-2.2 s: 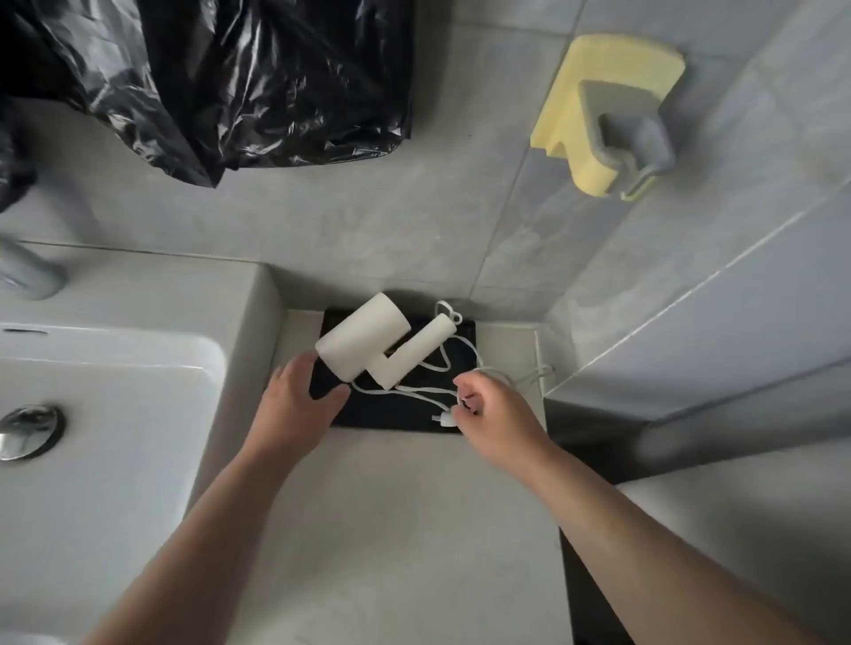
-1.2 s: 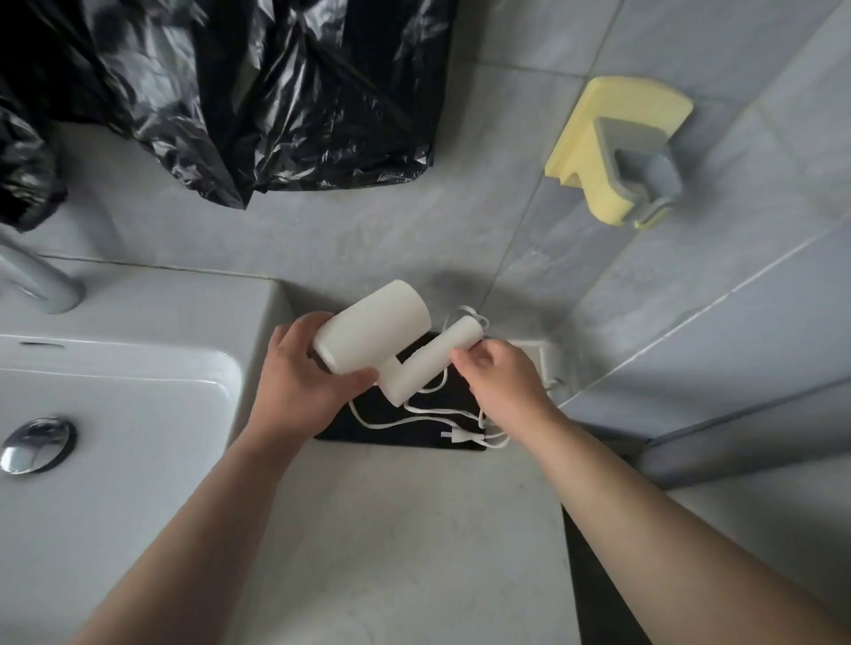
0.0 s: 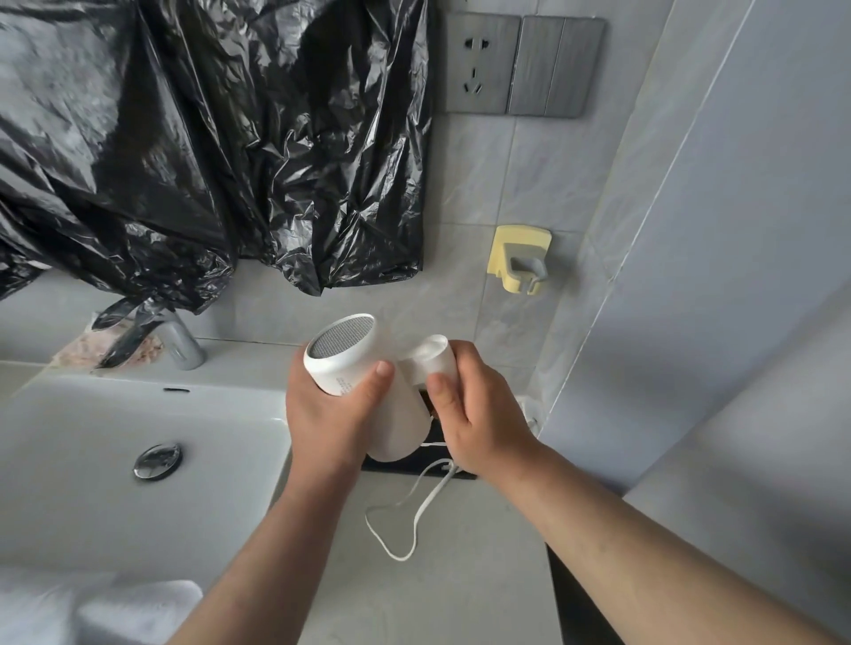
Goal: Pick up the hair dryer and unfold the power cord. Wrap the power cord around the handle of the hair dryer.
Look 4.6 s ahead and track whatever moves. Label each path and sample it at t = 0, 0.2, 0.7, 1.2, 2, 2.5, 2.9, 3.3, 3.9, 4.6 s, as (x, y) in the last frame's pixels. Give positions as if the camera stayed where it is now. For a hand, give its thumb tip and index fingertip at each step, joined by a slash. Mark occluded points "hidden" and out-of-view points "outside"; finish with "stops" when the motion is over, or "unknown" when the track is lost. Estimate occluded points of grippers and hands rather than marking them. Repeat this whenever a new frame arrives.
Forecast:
white hair dryer with power cord: (387, 392) (385, 389) (375, 389) (380, 379) (381, 416) (362, 484) (396, 506) (410, 432) (324, 397) (303, 306)
left hand: (388, 363)/(354, 341) (384, 354)/(347, 334) (387, 355)/(345, 331) (410, 377)/(368, 349) (410, 425)/(388, 377) (369, 392)/(332, 390) (341, 401)/(325, 419) (211, 359)/(162, 325) (243, 413)/(261, 323) (263, 343)/(264, 277)
right hand: (428, 367)/(428, 355) (422, 359)/(430, 357) (420, 361)/(423, 388) (418, 376)/(437, 413) (431, 325)/(446, 333) (470, 416)/(454, 418) (512, 547)/(474, 494) (482, 410)/(480, 379) (336, 335)/(367, 326) (355, 300)/(386, 334)

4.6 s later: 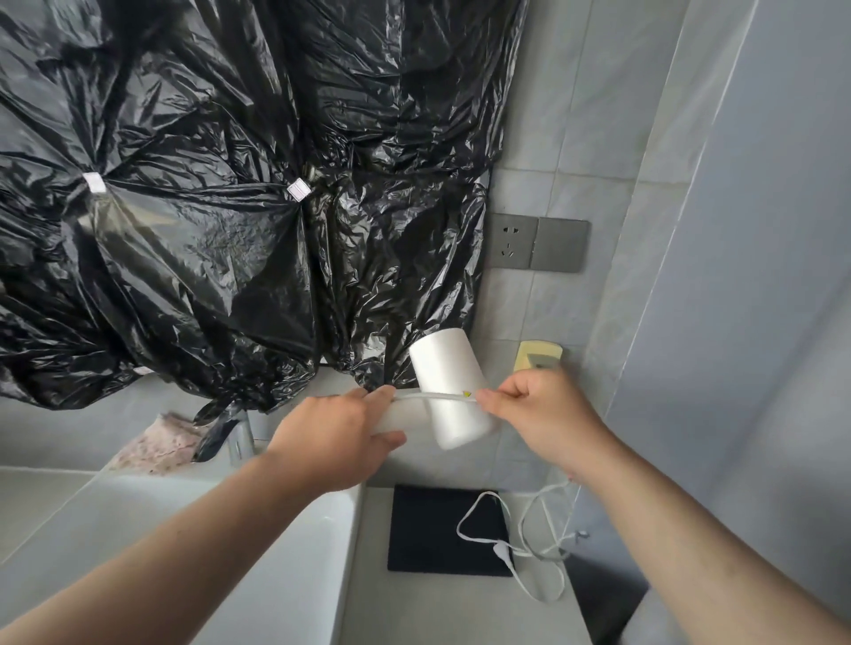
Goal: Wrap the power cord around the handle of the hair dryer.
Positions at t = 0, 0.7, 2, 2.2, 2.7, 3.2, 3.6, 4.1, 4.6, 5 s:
left hand: (404, 425)/(395, 378) (422, 415)/(435, 448) (431, 421)/(428, 433) (461, 461)/(430, 425) (443, 453)/(444, 440) (438, 440)/(460, 453) (437, 452)/(468, 453) (462, 484)/(424, 454) (432, 442)/(404, 440) (426, 436)/(409, 475)
right hand: (477, 392)/(498, 415) (455, 397)/(468, 429) (466, 415)/(482, 428) (466, 411)/(457, 409) (465, 412)/(470, 428) (464, 405)/(451, 416) (463, 415)/(452, 417) (456, 434)/(459, 439) (444, 424)/(441, 442) (446, 424)/(444, 450)

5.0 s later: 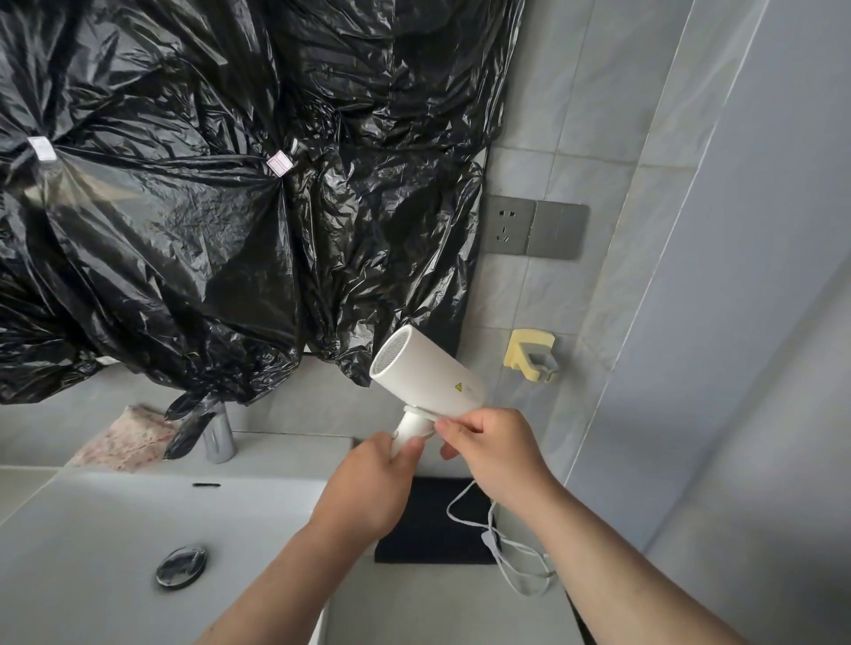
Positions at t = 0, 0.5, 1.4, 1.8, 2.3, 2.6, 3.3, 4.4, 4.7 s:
white hair dryer with power cord: (423, 396) (418, 409) (474, 423) (487, 416) (506, 420) (515, 428) (538, 422) (529, 414) (542, 421)
left hand: (419, 431)/(401, 472) (411, 428)/(433, 468) (463, 445)/(502, 495) (481, 437)/(517, 485) (492, 440)/(546, 490) (503, 447)/(567, 502) (537, 465)/(490, 474) (546, 484)/(532, 510) (560, 495)/(548, 509)
right hand: (440, 418)/(438, 445) (445, 419)/(428, 439) (505, 436)/(485, 439) (508, 446)/(517, 458) (519, 432)/(527, 435) (522, 425)/(519, 450) (535, 431)/(533, 471) (529, 423)/(525, 453) (545, 432)/(536, 444)

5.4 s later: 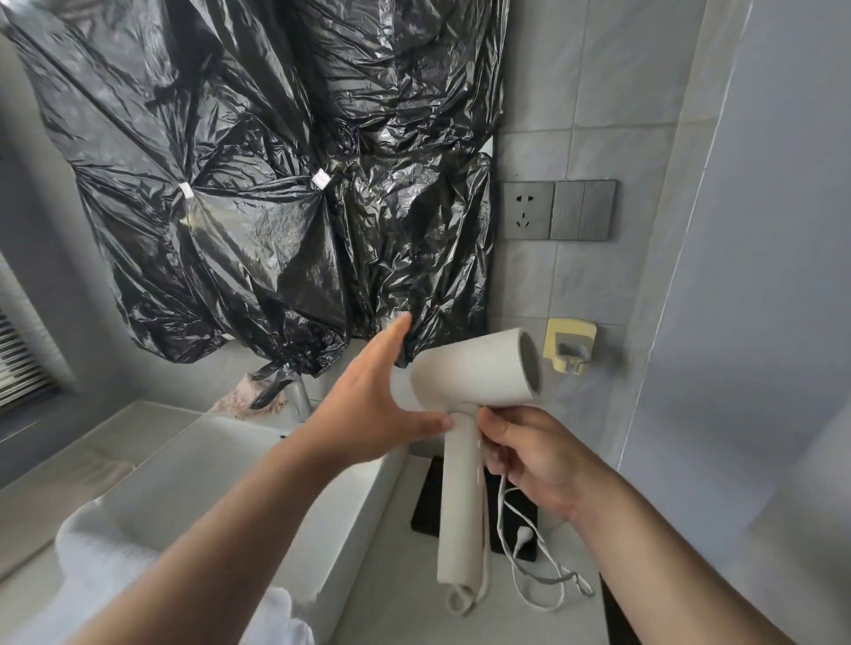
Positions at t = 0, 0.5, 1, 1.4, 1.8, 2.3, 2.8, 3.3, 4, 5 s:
white hair dryer with power cord: (465, 402) (464, 406) (464, 388) (450, 368) (449, 360) (427, 365) (448, 371) (454, 369) (455, 364) (433, 335)
left hand: (458, 422)/(409, 314) (467, 434)/(458, 376) (471, 389)/(444, 362) (464, 357)/(421, 353) (465, 357)/(410, 348) (453, 368)/(400, 351) (480, 418)/(403, 307) (489, 398)/(411, 323) (460, 397)/(437, 295) (453, 342)/(399, 308)
right hand: (477, 418)/(468, 432) (486, 410)/(465, 446) (511, 397)/(492, 384) (476, 402)/(464, 394) (472, 406)/(459, 394) (465, 389)/(468, 396) (477, 378)/(481, 393) (476, 379)/(490, 392) (476, 370)/(476, 368) (471, 390)/(450, 367)

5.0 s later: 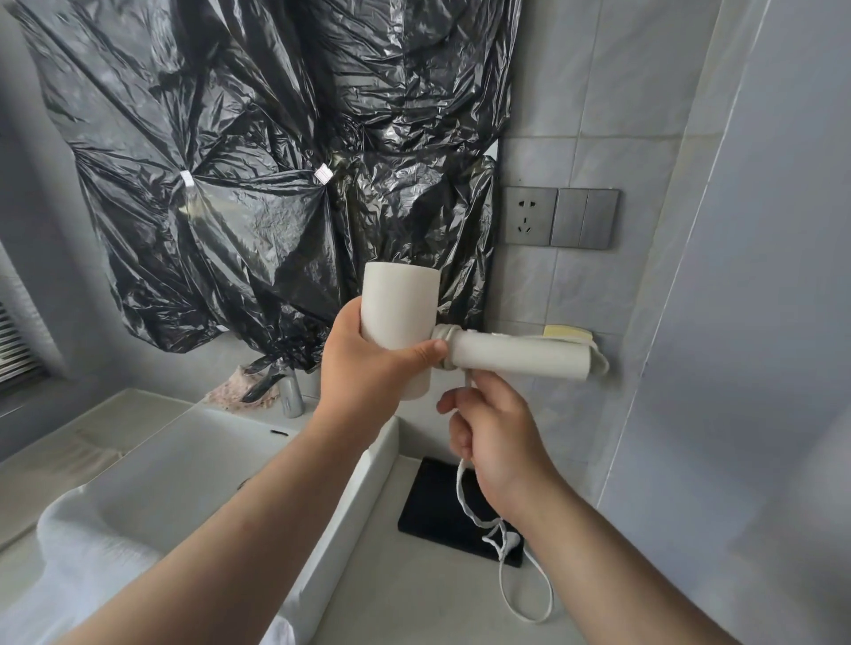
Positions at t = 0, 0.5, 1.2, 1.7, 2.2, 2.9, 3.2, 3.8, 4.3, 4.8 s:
white hair dryer with power cord: (428, 336) (423, 333) (444, 344) (452, 347) (448, 350) (456, 337) (445, 335) (424, 325) (435, 335) (442, 344)
left hand: (448, 345)/(395, 308) (453, 353)/(397, 302) (454, 369)/(423, 305) (468, 393)/(424, 285) (469, 396)/(405, 281) (464, 386)/(424, 265) (460, 373)/(417, 290) (445, 366)/(371, 269) (451, 378)/(396, 270) (463, 390)/(404, 265)
right hand: (464, 394)/(444, 369) (458, 371)/(465, 397) (462, 377)/(458, 371) (462, 377)/(486, 375) (484, 351)/(485, 375) (485, 341)/(487, 356) (487, 349)/(487, 347) (446, 380)/(459, 416) (461, 360)/(485, 362) (464, 360)/(487, 371)

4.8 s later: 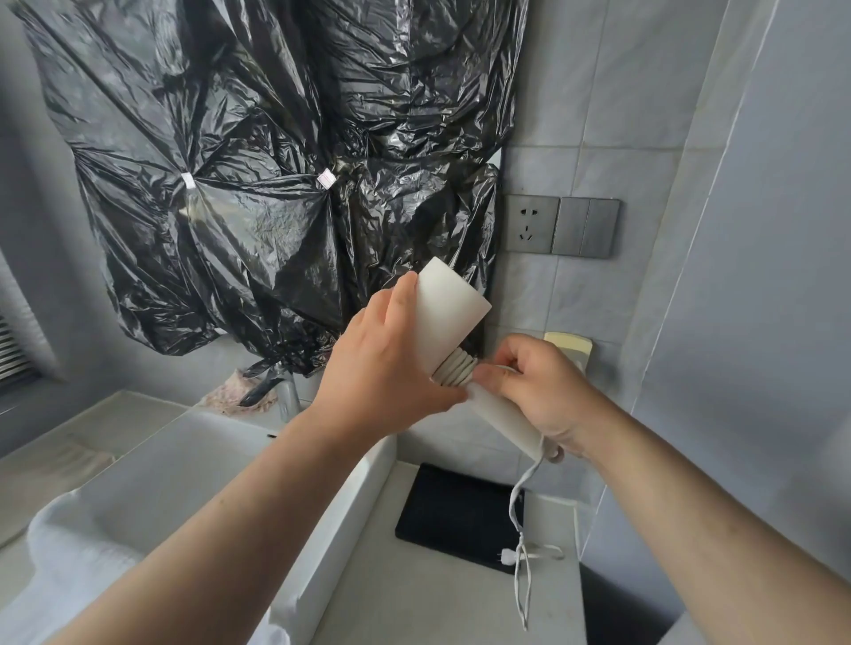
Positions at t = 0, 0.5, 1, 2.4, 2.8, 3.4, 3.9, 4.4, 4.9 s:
white hair dryer with power cord: (447, 351) (448, 381) (447, 380) (451, 371) (450, 377) (438, 354) (419, 335) (438, 351) (432, 353)
left hand: (468, 398)/(410, 272) (463, 385)/(430, 327) (458, 388)/(442, 326) (468, 386)/(436, 316) (461, 378)/(443, 320) (437, 336)/(420, 319) (429, 329)/(385, 304) (448, 360)/(417, 288) (433, 340)/(414, 309)
right hand: (468, 367)/(491, 378) (476, 393)/(487, 396) (479, 400)/(484, 419) (466, 393)/(482, 395) (486, 394)/(498, 398) (484, 372)/(491, 364) (461, 387)/(451, 408) (480, 390)/(475, 397) (499, 356)/(486, 363)

